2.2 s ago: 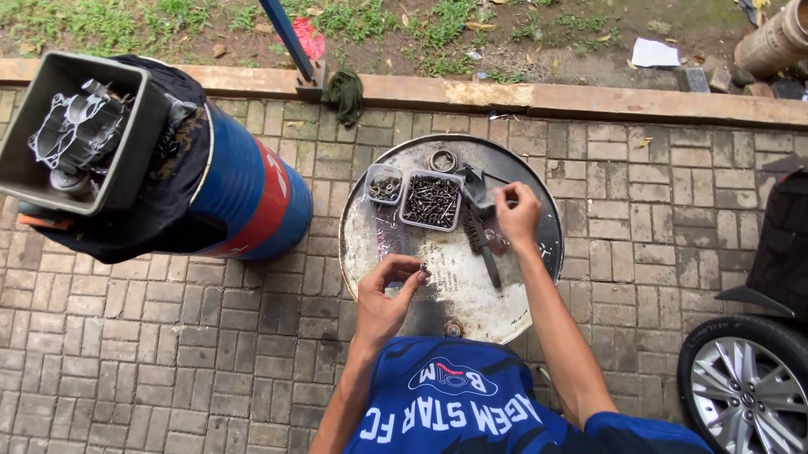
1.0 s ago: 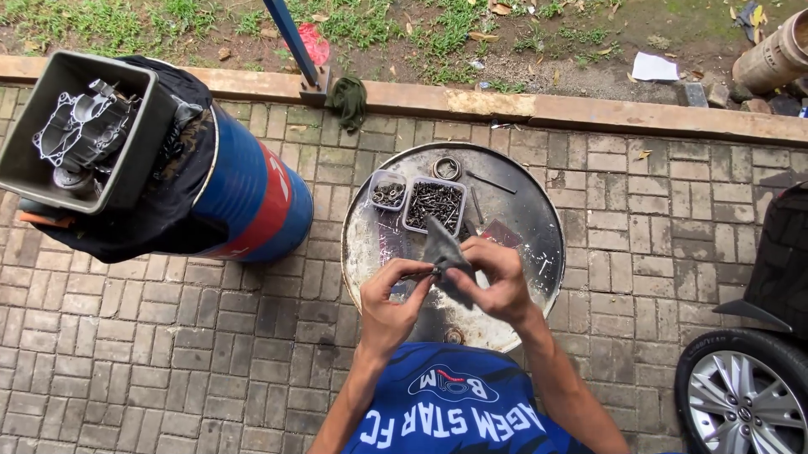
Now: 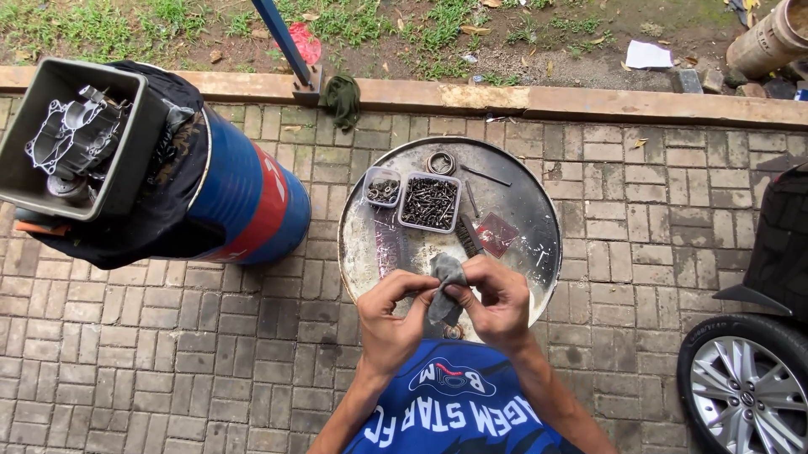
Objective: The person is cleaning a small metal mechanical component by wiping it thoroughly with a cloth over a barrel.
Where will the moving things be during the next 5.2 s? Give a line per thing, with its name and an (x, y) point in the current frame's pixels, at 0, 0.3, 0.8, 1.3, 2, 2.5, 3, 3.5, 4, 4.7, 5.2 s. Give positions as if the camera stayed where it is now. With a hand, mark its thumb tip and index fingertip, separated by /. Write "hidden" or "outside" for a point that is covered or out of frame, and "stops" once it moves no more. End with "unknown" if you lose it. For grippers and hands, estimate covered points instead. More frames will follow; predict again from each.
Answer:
grey cloth: (446, 285) (445, 292) (445, 270) (455, 284) (449, 274) (453, 284) (442, 271) (444, 266) (449, 275) (455, 276) (445, 263)
left hand: (429, 289)/(437, 284) (439, 291)/(441, 290) (440, 285)/(441, 280) (453, 294)/(447, 282) (451, 291)/(446, 283) (442, 282)/(446, 282) (434, 283)/(435, 281) (441, 279)/(443, 281) (444, 285)/(442, 285) (443, 280)/(447, 288) (450, 283)/(441, 277)

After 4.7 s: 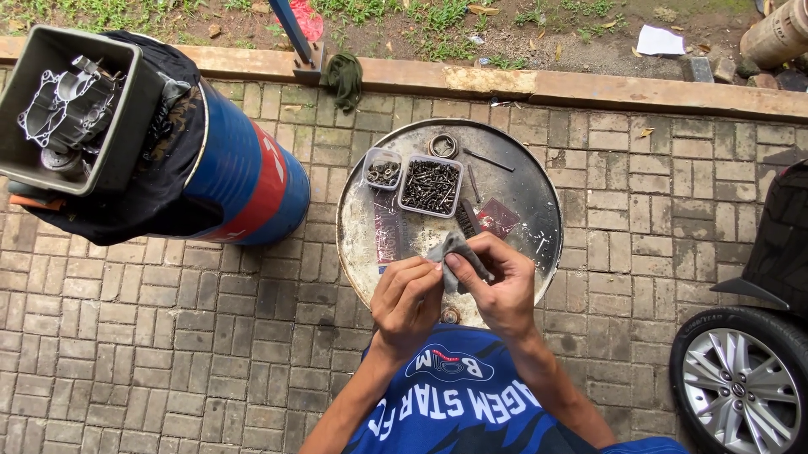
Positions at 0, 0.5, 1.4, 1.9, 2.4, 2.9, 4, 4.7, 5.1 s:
long metal bolt: (428, 269) (424, 268) (412, 269) (418, 273) (419, 284) (403, 263) (411, 280) (411, 275) (415, 271)
grey cloth: (454, 259) (445, 246) (438, 253) (436, 253) (444, 262) (434, 257) (437, 261) (439, 281) (444, 264)
left hand: (443, 263)/(446, 271) (449, 266)/(441, 259) (434, 264)/(424, 264) (442, 264)/(434, 267) (446, 270)/(437, 275) (420, 256)/(418, 260) (431, 266)/(426, 270) stops
right hand: (448, 255)/(452, 261) (452, 260)/(452, 262) (450, 273)/(452, 268) (450, 270)/(448, 268) (454, 264)/(453, 275) (447, 271)/(448, 273) (439, 266)/(439, 272) (455, 248)/(447, 260) (458, 258)/(452, 265)

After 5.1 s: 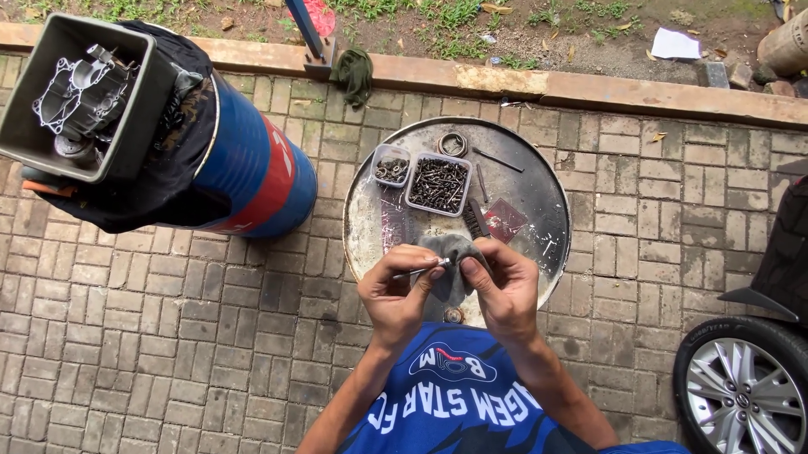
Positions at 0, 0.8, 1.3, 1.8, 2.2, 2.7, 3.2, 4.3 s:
grey cloth: (452, 262) (452, 252) (457, 261) (464, 251) (454, 258) (449, 253) (452, 253) (455, 257)
left hand: (442, 264)/(434, 265) (445, 264)/(447, 258) (454, 269)/(458, 266) (457, 264)/(454, 260) (446, 263)/(452, 259) (441, 263)/(445, 259) stops
right hand: (466, 257)/(460, 264) (448, 259)/(453, 262) (463, 250)/(463, 258) (464, 257)/(467, 261) (456, 253)/(458, 262) (451, 254)/(454, 260) (463, 245)/(458, 257) (447, 231)/(448, 242)

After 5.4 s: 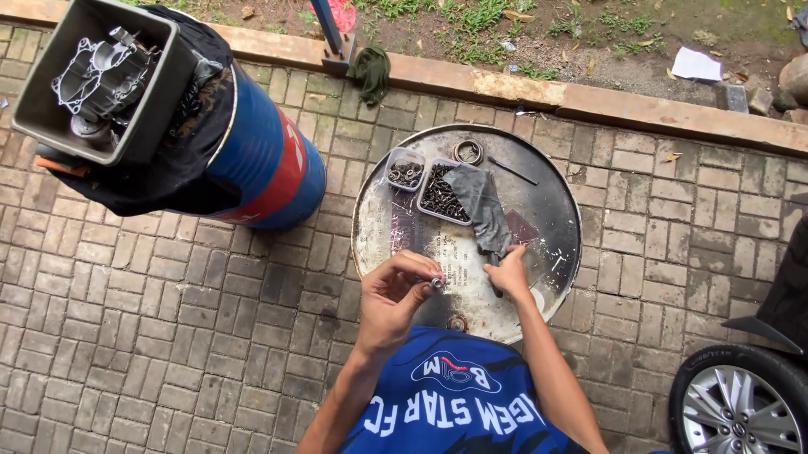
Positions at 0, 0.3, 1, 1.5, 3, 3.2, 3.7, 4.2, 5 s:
long metal bolt: (436, 281) (429, 279) (452, 251) (426, 246) (468, 300) (467, 296) (454, 296) (460, 303) (470, 307)
grey cloth: (481, 212) (472, 212) (459, 269) (427, 242) stops
dark wire brush: (495, 267) (487, 283) (498, 292) (537, 280) (512, 306) (529, 284) (529, 287) (524, 269) (516, 333)
left hand: (438, 281)/(435, 277) (432, 279)/(436, 276) (456, 251)/(461, 250) (433, 247)/(431, 247) (475, 290)/(478, 299) (469, 288)/(472, 296) (460, 289)/(465, 296) (460, 294)/(467, 304) (477, 300)/(478, 302)
right hand: (482, 270)/(506, 252) (483, 276)/(472, 284) (515, 315)/(474, 297) (554, 270)/(506, 268) (489, 283)/(507, 287) (511, 261)/(529, 267) (507, 264)/(524, 271) (504, 248)/(522, 254) (485, 310)/(501, 310)

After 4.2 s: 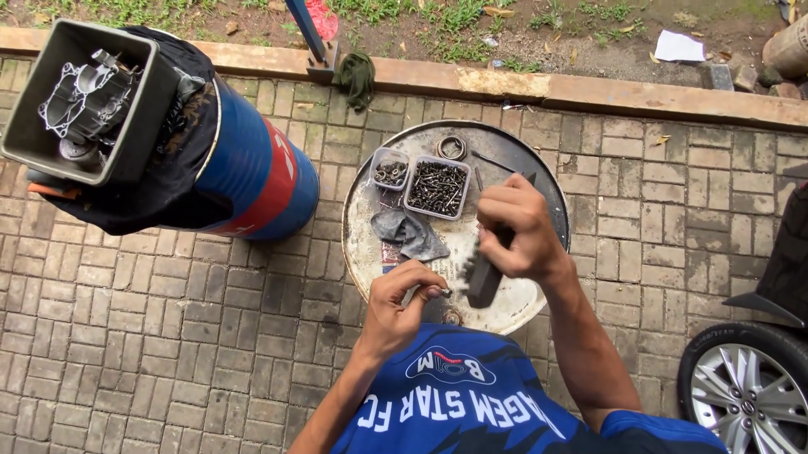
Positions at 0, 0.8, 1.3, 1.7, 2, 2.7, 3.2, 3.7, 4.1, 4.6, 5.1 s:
dark wire brush: (494, 251) (483, 311) (481, 301) (484, 301) (493, 247) (477, 310) (476, 306) (482, 293) (483, 312) (480, 311) (482, 300)
left hand: (439, 282)/(447, 292) (455, 287)/(455, 289) (453, 284)/(453, 289) (443, 277)/(445, 280) (442, 280)/(444, 286) (445, 279)/(445, 281) (450, 282)/(448, 285) (454, 284)/(452, 289) (452, 283)/(451, 288) stops
right hand: (479, 234)/(497, 239) (461, 296)/(478, 294) (461, 290)/(476, 288) (462, 286)/(478, 285) (481, 235)/(496, 238) (454, 292)/(473, 291) (453, 295)/(470, 294) (462, 280)/(478, 281) (459, 295)/(476, 296) (458, 299)/(469, 297) (461, 290)/(470, 288)

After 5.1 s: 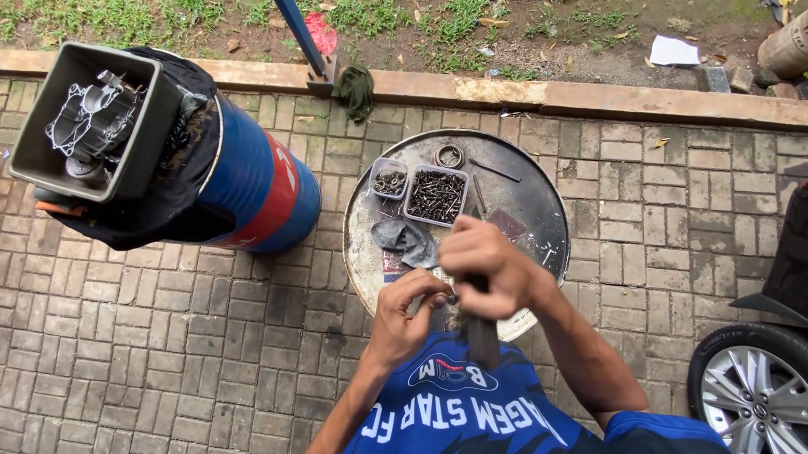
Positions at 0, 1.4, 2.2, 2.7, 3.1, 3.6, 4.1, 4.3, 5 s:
long metal bolt: (448, 299) (445, 296) (447, 293) (449, 294) (446, 293) (455, 291) (483, 293) (478, 291) (445, 285)
dark wire brush: (480, 304) (476, 312) (490, 287) (482, 308) (490, 293) (490, 297) (510, 284) (521, 256) (479, 267)
left hand: (445, 290)/(451, 298) (452, 286)/(449, 291) (448, 284)/(454, 293) (453, 287)/(452, 289) (452, 288)/(448, 289) (463, 285)/(460, 288) (485, 287)/(487, 293) (480, 285)/(484, 291) (451, 279)/(449, 283)
right hand: (459, 294)/(468, 292) (454, 298)/(467, 300) (469, 274)/(486, 273) (460, 294)/(475, 292) (468, 278)/(486, 277) (466, 281)/(483, 281) (488, 272)/(501, 271) (507, 245)/(518, 245) (464, 254)/(479, 255)

